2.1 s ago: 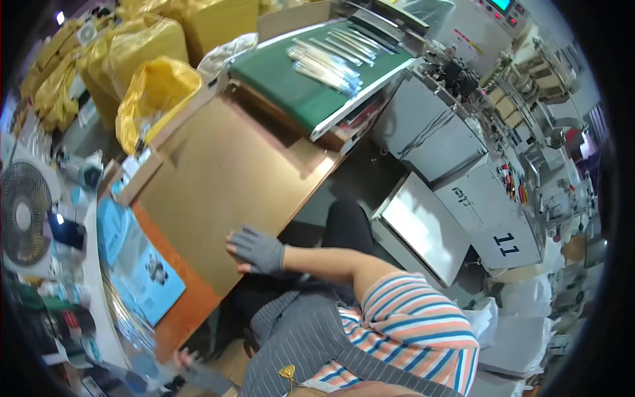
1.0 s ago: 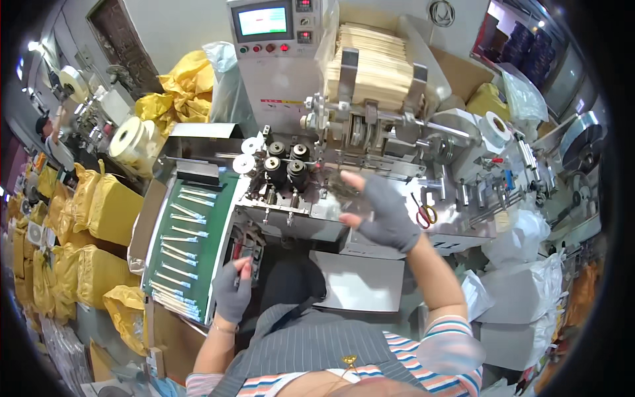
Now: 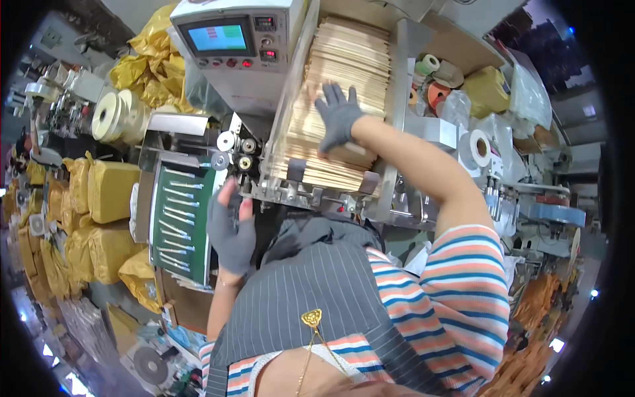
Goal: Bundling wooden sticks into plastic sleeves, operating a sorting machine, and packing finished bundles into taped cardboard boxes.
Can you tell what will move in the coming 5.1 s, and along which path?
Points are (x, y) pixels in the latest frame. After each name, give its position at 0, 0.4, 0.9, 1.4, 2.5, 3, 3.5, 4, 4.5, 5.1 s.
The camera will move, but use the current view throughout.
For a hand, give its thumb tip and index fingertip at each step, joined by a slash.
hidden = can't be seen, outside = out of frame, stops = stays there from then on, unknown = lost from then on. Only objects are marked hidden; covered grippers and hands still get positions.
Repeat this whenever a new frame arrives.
pile of bare wooden sticks: (339, 107) (331, 123) (334, 134) (334, 132) (341, 114) (340, 129) (337, 130) (335, 131) (338, 118) (339, 123)
left hand: (243, 201)/(232, 182) (271, 150)/(245, 129) (269, 156)/(259, 145) (271, 147)/(265, 146) (280, 154)/(272, 149) (278, 157)/(271, 151) (274, 157)/(267, 154) (271, 158)/(264, 155) (278, 151)/(271, 149) (272, 158)/(268, 155)
right hand: (325, 151)/(316, 91) (347, 69)/(340, 24) (344, 44)/(347, 9) (325, 62)/(338, 36) (328, 116)/(305, 71) (357, 53)/(355, 14) (349, 54)/(348, 21) (341, 21)/(351, 11) (315, 95)/(335, 79) (351, 20)/(358, 24)

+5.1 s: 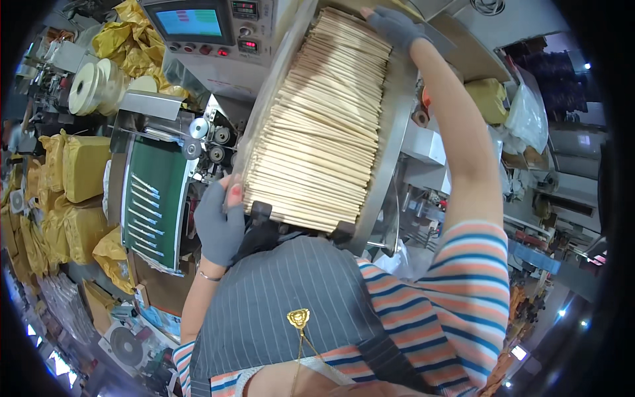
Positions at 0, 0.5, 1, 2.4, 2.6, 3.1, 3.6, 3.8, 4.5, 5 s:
pile of bare wooden sticks: (322, 129) (322, 147) (319, 136) stops
single bare wooden stick: hidden hidden hidden (357, 30) (350, 24) (363, 62) (367, 61) (378, 66) (185, 281) (187, 363)
left hand: (238, 187)/(235, 179) (237, 186)/(236, 178) (241, 180)/(238, 173) (233, 183)/(232, 176) (233, 184)/(232, 176) (234, 186)/(232, 180) (234, 184)/(233, 178) (241, 179)/(238, 172) (172, 281)/(174, 268) (186, 361)/(180, 361)
right hand: (358, 13)/(366, 16) (326, 25)/(343, 33) (309, 142)/(311, 79) (371, 62)/(373, 57) (363, 28)/(367, 24) (374, 69)/(376, 65) (376, 63)/(376, 61) (378, 69)/(378, 67) (226, 261)/(221, 251) (212, 319)/(211, 316)

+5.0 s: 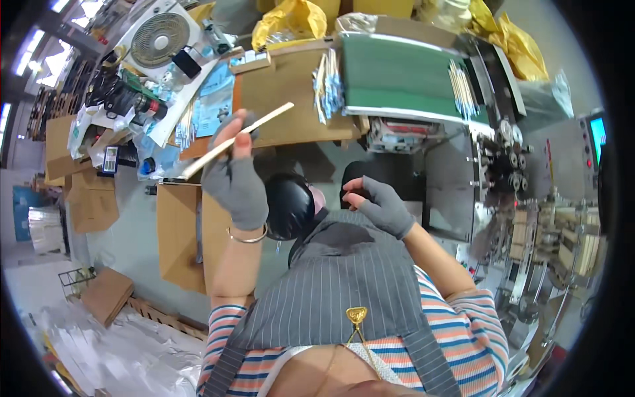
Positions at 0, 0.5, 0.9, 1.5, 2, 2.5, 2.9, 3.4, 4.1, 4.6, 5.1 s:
bundle of wrapped chopsticks: (327, 85) (327, 85) (331, 100) (299, 113) (257, 91) (273, 102) (272, 157) (264, 162) (264, 162) (284, 165) (281, 166)
blue panda plastic sleeve: (214, 102) (214, 102) (214, 102) (214, 102) (214, 102) (214, 102) (214, 102) (214, 102) (240, 119) (248, 120) (242, 116)
left hand: (243, 138)/(239, 118) (266, 42)/(258, 42) (295, 114)/(294, 122) (295, 104)/(298, 108) (263, 124)/(258, 105) (275, 118)/(274, 98) (266, 145)/(276, 143) (209, 133)/(209, 129) (243, 124)/(246, 125) (278, 136)/(276, 134) (267, 134)/(269, 132)
right hand: (353, 198)/(349, 192) (319, 97)/(324, 93) (328, 85)/(343, 89) (296, 107)/(300, 106) (255, 115)/(261, 96) (260, 115)/(270, 87) (257, 132)/(254, 133) (256, 134)/(253, 138) (253, 133)/(248, 129) (277, 132)/(273, 130) (273, 131)/(269, 128)

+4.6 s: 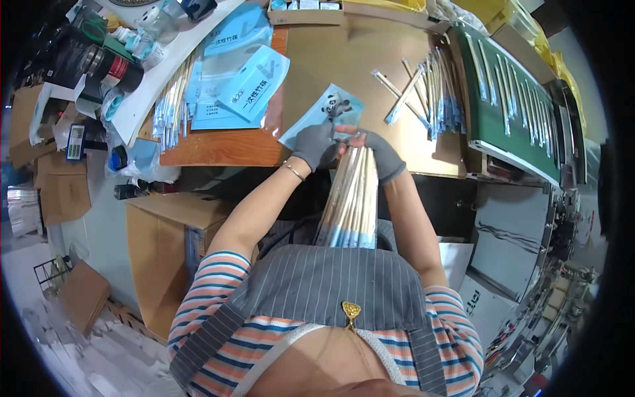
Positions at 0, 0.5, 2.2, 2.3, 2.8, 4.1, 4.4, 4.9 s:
bundle of wrapped chopsticks: (350, 196) (346, 198) (156, 260) (164, 258) hidden hidden hidden hidden
blue panda plastic sleeve: (293, 104) (299, 97) (167, 272) (172, 269) hidden hidden hidden hidden
left hand: (337, 140)/(331, 135) (345, 144)/(343, 138) (163, 286)/(167, 274) (169, 281)/(172, 271) (155, 203)/(157, 197) (367, 104)/(351, 92) (359, 118)/(351, 103) (347, 108)/(339, 95)
right hand: (355, 141)/(339, 132) (347, 136)/(335, 127) (285, 198)/(274, 180) (296, 193)/(283, 176) (368, 120)/(390, 95) (426, 133)/(438, 125) (416, 148)/(431, 135) (412, 140)/(427, 127)

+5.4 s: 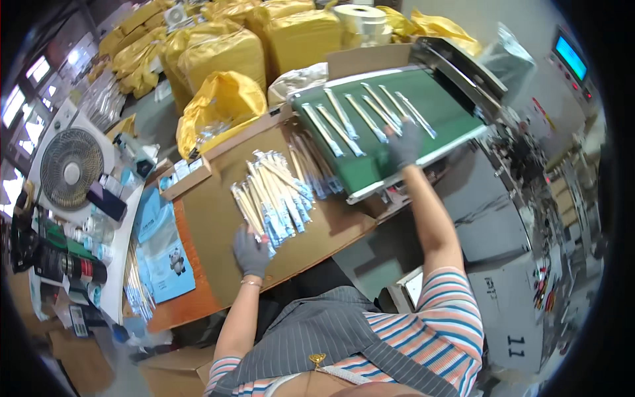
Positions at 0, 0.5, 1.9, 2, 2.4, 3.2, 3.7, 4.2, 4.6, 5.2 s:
bundle of wrapped chopsticks: (272, 197) (271, 194) (232, 227) (233, 237) (254, 310) (245, 309) (274, 301) (234, 297) (141, 232) (140, 270)
blue panda plastic sleeve: (164, 246) (164, 246) (164, 246) (164, 246) (164, 246) (185, 259) (197, 254) (233, 293) (155, 241) (137, 268)
open cardboard box: (181, 371) (181, 371) (181, 371) (181, 371) (181, 371) (181, 371) (181, 371) (181, 371) (181, 371) outside
left hand: (258, 238)/(245, 229) (260, 218)/(244, 211) (257, 243)/(228, 208) (261, 250)/(243, 220) (252, 285)/(265, 272) (214, 269)/(212, 274) (257, 277)/(254, 273) (230, 264)/(229, 265) (184, 221)/(182, 217) (236, 390)/(240, 391)
right hand: (386, 130)/(402, 121) (313, 160)/(325, 132) (244, 247)/(232, 190) (239, 257)/(228, 205) (239, 266)/(240, 270) (239, 261)/(234, 261) (251, 256)/(243, 250) (265, 232)/(263, 224) (183, 167)/(186, 164) (223, 343)/(225, 333)

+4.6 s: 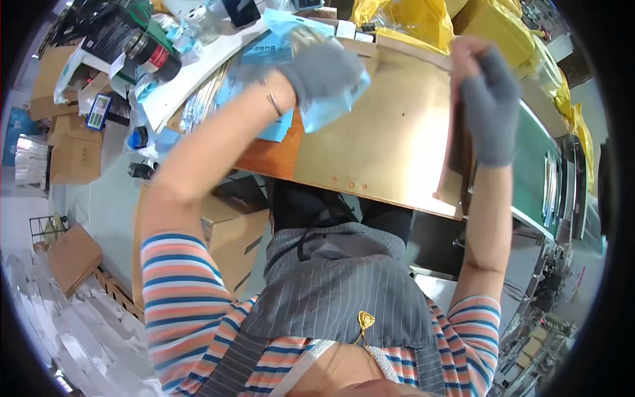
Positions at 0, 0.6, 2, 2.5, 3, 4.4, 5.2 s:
bundle of wrapped chopsticks: (313, 55) (275, 91) hidden hidden hidden hidden hidden
blue panda plastic sleeve: (317, 74) (272, 87) hidden hidden hidden hidden hidden
open cardboard box: (220, 236) (162, 260) (130, 257) stops
flattened cardboard box: (74, 258) (74, 258) (74, 258) (74, 258) (78, 262) (101, 223) (113, 225)
left hand: (347, 79)/(344, 73) (241, 268)/(241, 269) (107, 332)/(107, 329) (69, 301)/(70, 302) (71, 286)/(73, 291) (66, 276)/(66, 271) (70, 250)/(71, 249)
right hand: (456, 57)/(449, 53) (358, 247)/(356, 233) (110, 292)/(114, 291) (64, 251)/(67, 250) (67, 259)/(70, 256) (61, 234)/(67, 234) (80, 229)/(88, 224)

